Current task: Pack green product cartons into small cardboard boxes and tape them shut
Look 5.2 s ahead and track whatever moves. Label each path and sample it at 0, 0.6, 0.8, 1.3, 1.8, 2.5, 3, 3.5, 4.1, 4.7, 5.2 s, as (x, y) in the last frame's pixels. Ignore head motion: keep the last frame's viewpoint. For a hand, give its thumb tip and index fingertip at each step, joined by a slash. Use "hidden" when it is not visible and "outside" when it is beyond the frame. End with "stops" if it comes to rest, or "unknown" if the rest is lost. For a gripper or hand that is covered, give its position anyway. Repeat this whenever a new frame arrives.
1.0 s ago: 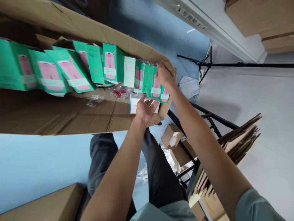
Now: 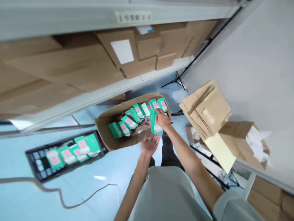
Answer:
green product carton with pink picture: (156, 121) (273, 201) outside outside outside outside outside outside outside outside outside
left hand: (148, 136)/(153, 133) (220, 168)/(223, 172) (240, 198)/(243, 205) outside outside outside outside outside outside outside unknown
right hand: (157, 116)/(154, 110) (260, 199)/(261, 183) outside outside outside outside outside outside outside outside outside

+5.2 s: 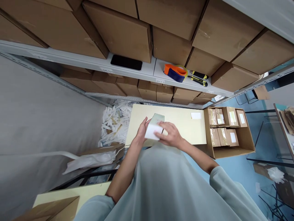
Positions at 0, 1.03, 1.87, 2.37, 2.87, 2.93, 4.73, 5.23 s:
green product carton with pink picture: (155, 127) (160, 126) (144, 120) (137, 116) (140, 115) stops
right hand: (155, 137)/(154, 133) (165, 117)/(164, 122) (142, 127)/(146, 120) (137, 121)/(141, 118) (138, 137)/(140, 134) (136, 143)/(138, 139) outside outside

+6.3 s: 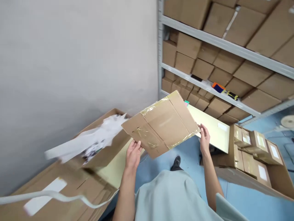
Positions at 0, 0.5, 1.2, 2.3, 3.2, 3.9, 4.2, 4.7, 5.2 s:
small brown cardboard box: (162, 124) (207, 116) (209, 109) (210, 108) (209, 108) (204, 114) (203, 117) (203, 115) (207, 108)
left hand: (140, 140)/(139, 138) (189, 116)/(185, 116) (196, 109)/(196, 108) (196, 111)/(196, 109) (205, 117)/(201, 112) (198, 113)/(195, 111) (197, 115)/(194, 113) (200, 115)/(195, 111) (203, 106)/(198, 104)
right hand: (201, 128)/(199, 124) (221, 126)/(220, 124) (216, 123)/(215, 124) (218, 114)/(216, 116) (215, 110)/(214, 113) (211, 118)/(211, 119) (209, 122)/(210, 122) (210, 121)/(211, 120) (215, 108)/(215, 108)

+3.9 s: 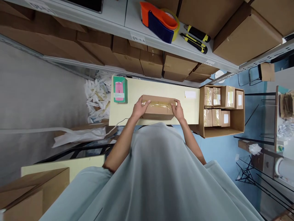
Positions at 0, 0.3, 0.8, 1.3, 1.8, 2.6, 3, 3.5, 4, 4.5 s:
small brown cardboard box: (158, 107) (158, 110) (157, 106) (158, 102) (150, 100) stops
orange and blue tape dispenser: (159, 22) (159, 22) (159, 22) (159, 22) (155, 18) (149, 93) (147, 104) (147, 109) (154, 116) (165, 111)
left hand: (150, 100)/(144, 95) (150, 106)/(144, 100) (154, 104)/(145, 96) (152, 90)/(143, 81) (151, 35)/(153, 22) (147, 108)/(148, 106) (133, 111)/(130, 99) (130, 106)/(134, 107) (142, 108)/(144, 111) (137, 105)/(137, 107)
right hand: (172, 104)/(174, 100) (171, 109)/(174, 103) (172, 107)/(175, 100) (172, 91)/(174, 85) (161, 31)/(163, 22) (145, 103)/(147, 96) (141, 113)/(144, 107) (150, 121)/(153, 116) (155, 123)/(159, 121) (161, 113)/(172, 117)

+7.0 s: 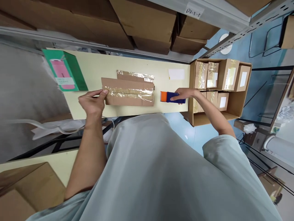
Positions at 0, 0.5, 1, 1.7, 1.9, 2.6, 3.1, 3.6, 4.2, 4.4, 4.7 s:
small brown cardboard box: (130, 91) (130, 92) (122, 92) (73, 105) (73, 105) (106, 91) (120, 90) (107, 77) (107, 82) (102, 83) (94, 86)
orange and blue tape dispenser: (173, 97) (167, 97) (167, 87) hidden outside outside stops
left hand: (107, 91)/(104, 92) (107, 91)/(104, 90) (101, 90)/(95, 83) unknown
right hand: (168, 104)/(177, 103) (163, 102)/(170, 102) (163, 90)/(171, 91) outside outside (140, 97)/(150, 88) (146, 93)/(153, 86) (148, 93)/(150, 88) (139, 76)/(146, 78) unknown

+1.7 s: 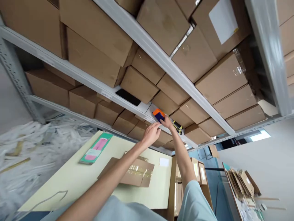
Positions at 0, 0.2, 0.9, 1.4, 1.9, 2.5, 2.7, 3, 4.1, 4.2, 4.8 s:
small brown cardboard box: (133, 171) (133, 171) (138, 167) (141, 169) (148, 158) (141, 162) (141, 162) (140, 162) (138, 162) (138, 161) (139, 165)
left hand: (159, 129)/(163, 125) (155, 130)/(158, 126) (126, 171)/(122, 169) (129, 170)/(122, 172) (124, 170)/(124, 164) (124, 160)/(123, 158) unknown
right hand: (161, 120)/(161, 116) (161, 118)/(162, 114) (146, 178)/(153, 171) (149, 176)/(153, 170) (156, 173)/(154, 171) (154, 161)/(151, 163) unknown

